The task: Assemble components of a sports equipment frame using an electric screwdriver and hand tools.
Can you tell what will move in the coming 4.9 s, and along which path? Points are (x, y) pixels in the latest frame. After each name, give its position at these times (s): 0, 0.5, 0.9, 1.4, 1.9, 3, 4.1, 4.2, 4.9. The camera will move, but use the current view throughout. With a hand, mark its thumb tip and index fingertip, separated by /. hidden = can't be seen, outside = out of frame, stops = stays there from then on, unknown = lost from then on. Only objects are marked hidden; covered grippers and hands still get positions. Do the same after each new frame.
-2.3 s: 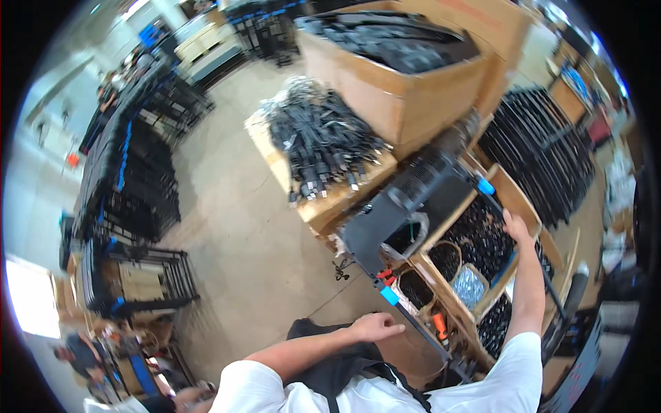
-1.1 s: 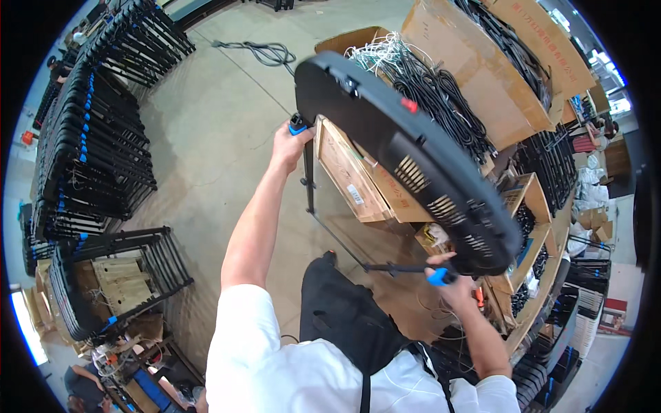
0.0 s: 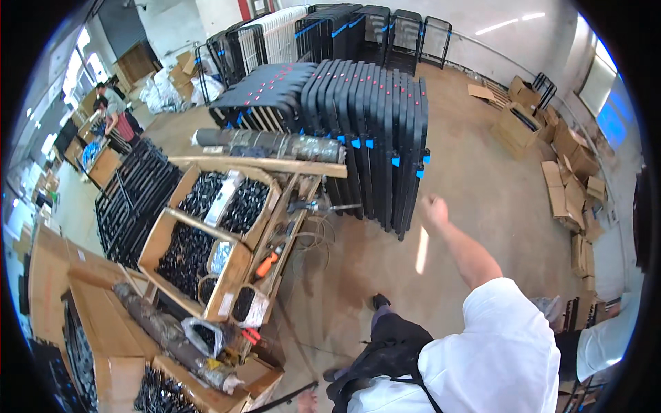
open black tube frame with blue clips: (418, 150) (438, 125) (466, 159) (433, 193) (241, 209) (248, 246) (244, 232) stops
black pistol-grip power driver with hose: (313, 205) (313, 205) (313, 205) (313, 205) (313, 205) (305, 213) (313, 113) (313, 113) (321, 118)
left hand: (295, 387)/(298, 386) (343, 268)/(340, 268) (481, 189)/(483, 198) (441, 221)/(433, 230) (204, 340)/(210, 340) (187, 356)/(180, 360) (310, 101)/(314, 103) (310, 102)/(314, 104) (317, 105)/(321, 107)
right hand: (420, 201)/(423, 205) (440, 113)/(435, 121) (499, 218)/(487, 226) (451, 250)/(436, 255) (393, 126)/(390, 126) (308, 218)/(312, 209) (317, 119)/(329, 123) (316, 119)/(329, 123) (325, 129)/(330, 129)

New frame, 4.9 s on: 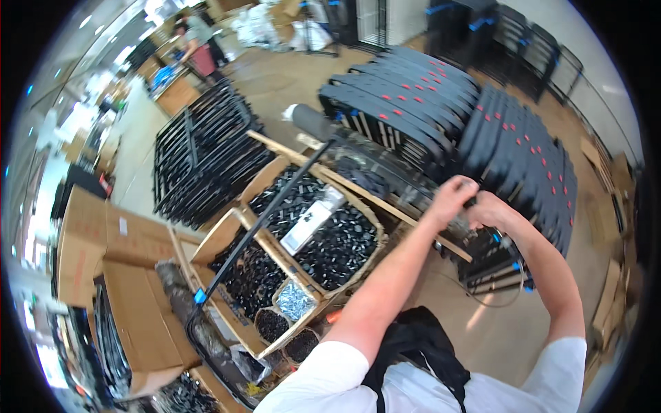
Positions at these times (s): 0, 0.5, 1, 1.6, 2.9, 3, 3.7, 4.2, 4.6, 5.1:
black pistol-grip power driver with hose: (471, 204) (468, 198) (346, 106) (322, 109) (320, 117) (322, 117) (306, 108) (232, 207) (229, 205) (235, 211)
left hand: (474, 185)/(476, 185) (479, 178)/(482, 182) (342, 88)/(349, 91) (315, 95)/(322, 97) (313, 102)/(320, 104) (316, 102)/(324, 103) (299, 94)/(307, 96) (219, 193)/(228, 192) (217, 192)/(227, 190) (222, 201)/(231, 196)
right hand: (468, 219)/(473, 222) (473, 216)/(473, 215) (352, 119)/(367, 126) (327, 119)/(336, 121) (327, 127)/(337, 128) (328, 126)/(337, 127) (316, 122)/(319, 123) (239, 215)/(253, 210) (235, 215)/(247, 213) (243, 220)/(258, 214)

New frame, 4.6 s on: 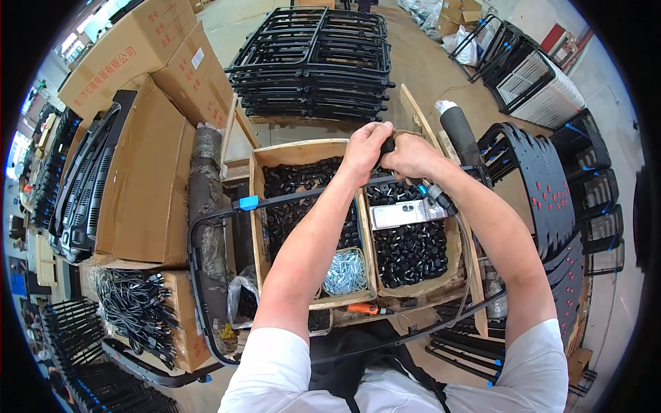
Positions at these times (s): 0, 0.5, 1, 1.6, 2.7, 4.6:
black pistol-grip power driver with hose: (387, 148) (385, 158) (385, 162) (386, 158) (421, 359) (264, 269)
left hand: (388, 125)/(395, 131) (386, 138)/(393, 140) (383, 140)/(391, 143) (390, 136)/(396, 140) (431, 351)/(437, 346) (258, 249)/(260, 257)
right hand: (389, 164)/(399, 171) (387, 173)/(400, 179) (385, 179)/(390, 183) (391, 181)/(394, 178) (423, 368)/(430, 372) (274, 284)/(268, 256)

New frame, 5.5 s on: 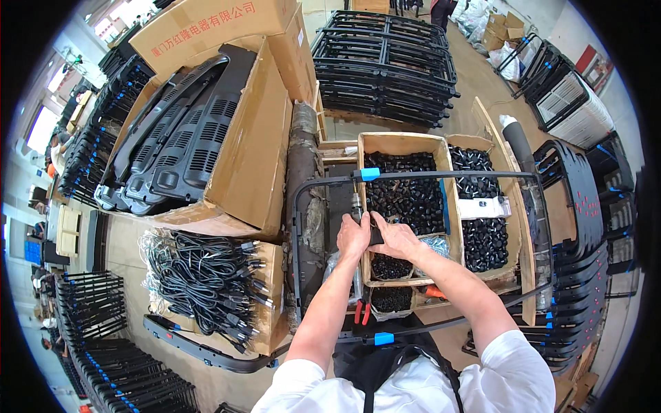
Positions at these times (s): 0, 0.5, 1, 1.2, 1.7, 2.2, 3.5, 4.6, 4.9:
black pistol-grip power driver with hose: (369, 232) (366, 235) (366, 240) (376, 242) (381, 237) (382, 234) (395, 289) (373, 368) (374, 365)
left hand: (367, 213)/(351, 221) (368, 214)/(347, 221) (368, 220)/(348, 226) (378, 222)/(358, 229) (381, 218)/(361, 224) (382, 214)/(361, 218) (398, 273)/(383, 275) (372, 355)/(366, 356) (372, 352)/(364, 352)
right hand: (371, 249)/(376, 215) (371, 249)/(371, 227) (372, 255)/(372, 234) (382, 258)/(384, 236) (388, 252)/(390, 226) (387, 248)/(391, 215) (404, 312)/(405, 287) (381, 382)/(382, 361) (381, 379)/(384, 355)

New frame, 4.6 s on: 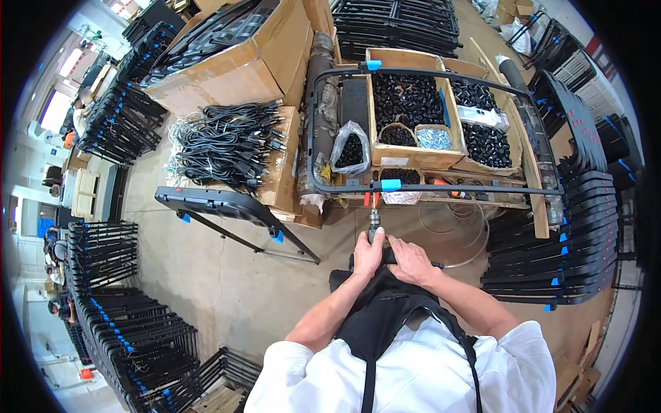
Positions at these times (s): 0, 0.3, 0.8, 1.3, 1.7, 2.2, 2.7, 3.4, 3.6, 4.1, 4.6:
black pistol-grip power driver with hose: (383, 248) (383, 245) (382, 242) (379, 246) (386, 253) (388, 248) (392, 241) (391, 248) (391, 250) (424, 258) (492, 203)
left hand: (382, 229)/(376, 239) (381, 226)/(374, 235) (379, 221)/(372, 229) (378, 226)/(372, 232) (385, 232)/(382, 241) (389, 226)/(383, 236) (392, 222)/(382, 230) (394, 225)/(384, 233) (395, 231)/(385, 237) (429, 241)/(420, 242) (471, 158)/(469, 155)
right hand: (391, 266)/(392, 237) (391, 264)/(394, 230) (389, 259)/(389, 235) (389, 262)/(387, 244) (397, 268)/(398, 246) (400, 265)/(404, 237) (401, 260)/(407, 226) (407, 259)/(402, 247) (407, 264)/(403, 251) (429, 276)/(437, 252) (497, 214)/(504, 202)

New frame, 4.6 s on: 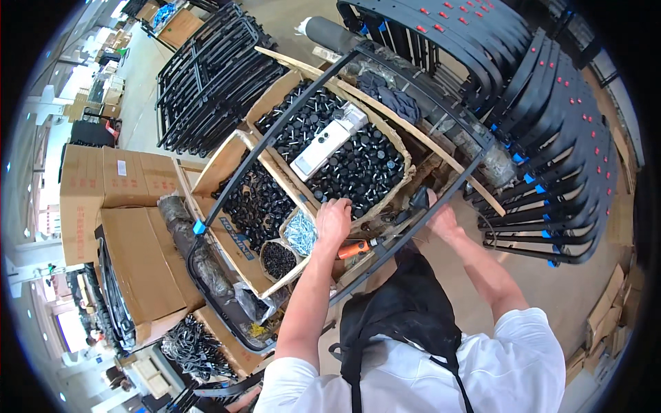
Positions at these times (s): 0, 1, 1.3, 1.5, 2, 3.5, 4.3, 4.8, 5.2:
black pistol-grip power driver with hose: (418, 203) hidden hidden hidden (427, 188) stops
black threaded foot knob: hidden hidden hidden (398, 164) (430, 167) (446, 163) (490, 161) (489, 151) (497, 156)
black threaded foot knob: hidden hidden hidden hidden (372, 195) (351, 54) stops
left hand: (349, 209)/(347, 203) (376, 210)/(373, 198) (376, 201)/(369, 198) (371, 212)/(367, 202) (378, 201)/(369, 199) (348, 55)/(352, 47) (350, 52)/(353, 47) (353, 50)/(354, 46) (356, 52)/(355, 47)
right hand: (430, 215)/(430, 193) (389, 174)/(392, 174) (385, 173)/(385, 168) (396, 172)/(393, 163) (431, 174)/(429, 164) (450, 173)/(449, 157) (493, 172)/(491, 157) (486, 156)/(494, 150) (488, 161)/(504, 162)

